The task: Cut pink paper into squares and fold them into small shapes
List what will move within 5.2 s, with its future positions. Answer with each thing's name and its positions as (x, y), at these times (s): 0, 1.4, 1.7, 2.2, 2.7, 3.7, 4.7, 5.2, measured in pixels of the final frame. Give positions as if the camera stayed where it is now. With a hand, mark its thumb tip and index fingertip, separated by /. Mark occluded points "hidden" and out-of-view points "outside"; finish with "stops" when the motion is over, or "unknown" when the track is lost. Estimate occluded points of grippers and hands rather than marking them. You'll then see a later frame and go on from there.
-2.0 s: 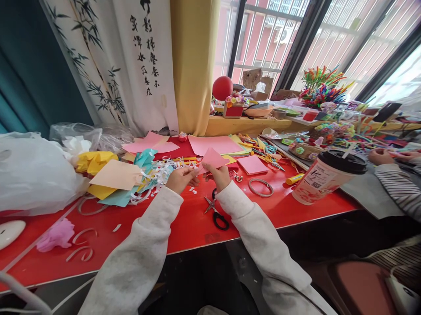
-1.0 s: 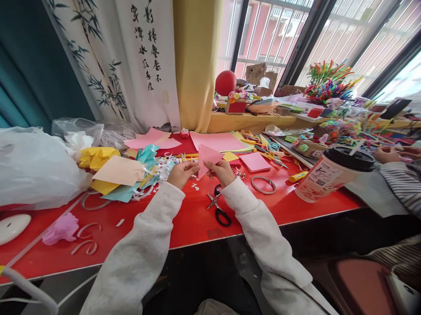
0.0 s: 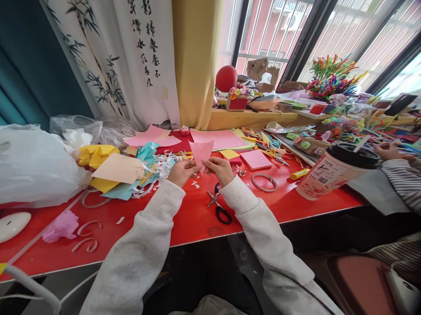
small folded pink paper: (201, 153) (199, 158) (198, 158) (196, 157) (193, 160) (204, 174) (199, 187) (192, 180)
left hand: (205, 167)/(200, 168) (201, 163)/(196, 166) (200, 161)/(194, 167) (199, 162)/(192, 167) (188, 155)/(186, 158) (202, 167)/(198, 168) (197, 164)/(196, 168) (189, 158)/(189, 162)
right hand: (202, 161)/(206, 167) (198, 164)/(201, 169) (197, 170)/(202, 174) (196, 173)/(198, 179) (196, 175)/(197, 181) (204, 165)/(203, 168) (193, 174)/(210, 177) (190, 181)/(204, 185)

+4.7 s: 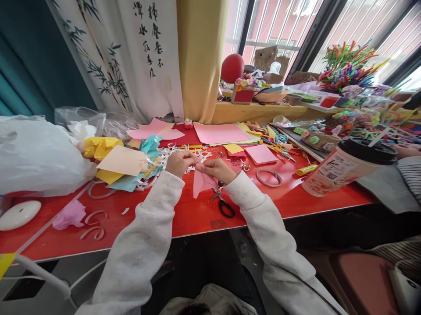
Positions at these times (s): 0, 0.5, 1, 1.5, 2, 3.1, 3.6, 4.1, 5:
small folded pink paper: (202, 180) (196, 173) (205, 166) (208, 162) (208, 161) (209, 158) (211, 155) (211, 157) (208, 159)
left hand: (200, 157)/(199, 161) (192, 151)/(192, 155) (206, 162)/(201, 164) (200, 174)/(209, 164) (202, 170)/(207, 165) (207, 159)/(200, 160) (208, 161)/(202, 154) (216, 169)/(206, 171) (205, 158)/(199, 161)
right hand: (196, 167)/(213, 170) (193, 174)/(208, 178) (202, 161)/(212, 168) (208, 159)/(209, 159) (207, 164)/(204, 161) (210, 152)/(208, 161) (211, 154)/(211, 157) (210, 154)/(210, 160) (206, 157)/(208, 163)

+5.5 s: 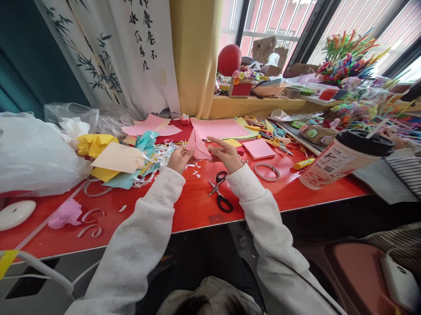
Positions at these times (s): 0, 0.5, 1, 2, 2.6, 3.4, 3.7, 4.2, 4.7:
left hand: (198, 147)/(193, 152) (196, 148)/(195, 148) (195, 147)/(193, 149) (205, 157)/(199, 148) (207, 160)/(200, 150) (200, 153)/(198, 152) stops
right hand: (210, 147)/(206, 138) (206, 153)/(202, 149) (204, 160)/(199, 157) (201, 155)/(205, 156) (201, 153)/(208, 158) (202, 153)/(207, 160) (204, 153)/(202, 155) (203, 153)/(204, 157) (201, 156)/(204, 158)

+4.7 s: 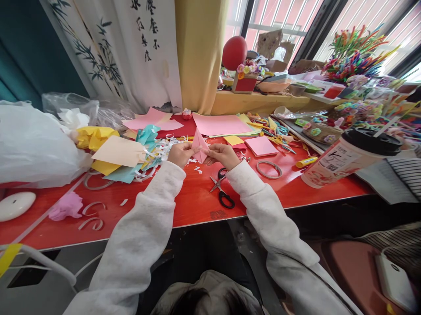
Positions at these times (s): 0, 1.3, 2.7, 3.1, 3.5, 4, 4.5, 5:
small folded pink paper: (199, 147) (199, 145) (206, 153) (205, 155) (205, 155) (203, 167) stops
right hand: (204, 151)/(207, 154) (205, 147)/(203, 146) (208, 148)/(208, 147) (205, 152)/(205, 151) (206, 151)/(205, 152) (199, 164)/(209, 169) (198, 164)/(208, 167) (200, 164)/(202, 165)

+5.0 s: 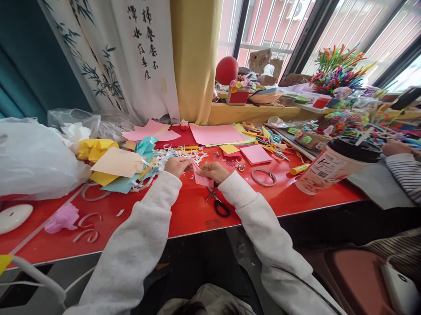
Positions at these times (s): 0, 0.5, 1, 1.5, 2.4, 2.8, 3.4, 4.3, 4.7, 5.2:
small folded pink paper: (201, 177) (199, 176) (198, 174) (196, 174) (200, 159) (198, 163) (196, 164) (193, 163) (189, 164) (189, 164)
left hand: (196, 159)/(194, 164) (197, 160)/(194, 165) (198, 161)/(194, 164) (196, 159)/(193, 162) (202, 162)/(199, 158) (200, 163)/(201, 158) (195, 165)/(199, 159) (196, 158)/(192, 159) (197, 160)/(193, 160) (196, 158)/(190, 159)
right hand: (195, 173)/(198, 174) (194, 175)/(202, 178) (195, 174)/(199, 178) (195, 177)/(196, 176) (204, 156)/(206, 159) (207, 162)/(202, 156) (209, 164)/(202, 159) (194, 169)/(191, 172) (190, 175)/(188, 177) (188, 178)/(189, 181)

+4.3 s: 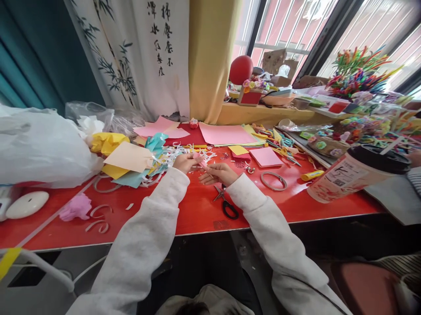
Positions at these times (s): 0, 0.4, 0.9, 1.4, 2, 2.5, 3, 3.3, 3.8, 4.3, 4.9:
small folded pink paper: (203, 162) (199, 162) (199, 163) (202, 158) (206, 159) (206, 158) (214, 159) (215, 162) stops
left hand: (207, 157)/(202, 158) (208, 159)/(203, 159) (207, 157)/(200, 158) (205, 154)/(200, 155) (206, 155)/(203, 156) (204, 154)/(202, 156) (213, 158)/(210, 161) (216, 162)/(214, 164) (212, 164)/(209, 167) stops
right hand: (204, 168)/(201, 171) (200, 174)/(197, 176) (198, 177)/(198, 180) (211, 161)/(211, 163) (219, 152)/(219, 164) (220, 152)/(221, 164) (222, 149)/(220, 156) (218, 154)/(217, 159) (215, 157)/(218, 164) (213, 161)/(212, 164) (213, 164)/(214, 166)

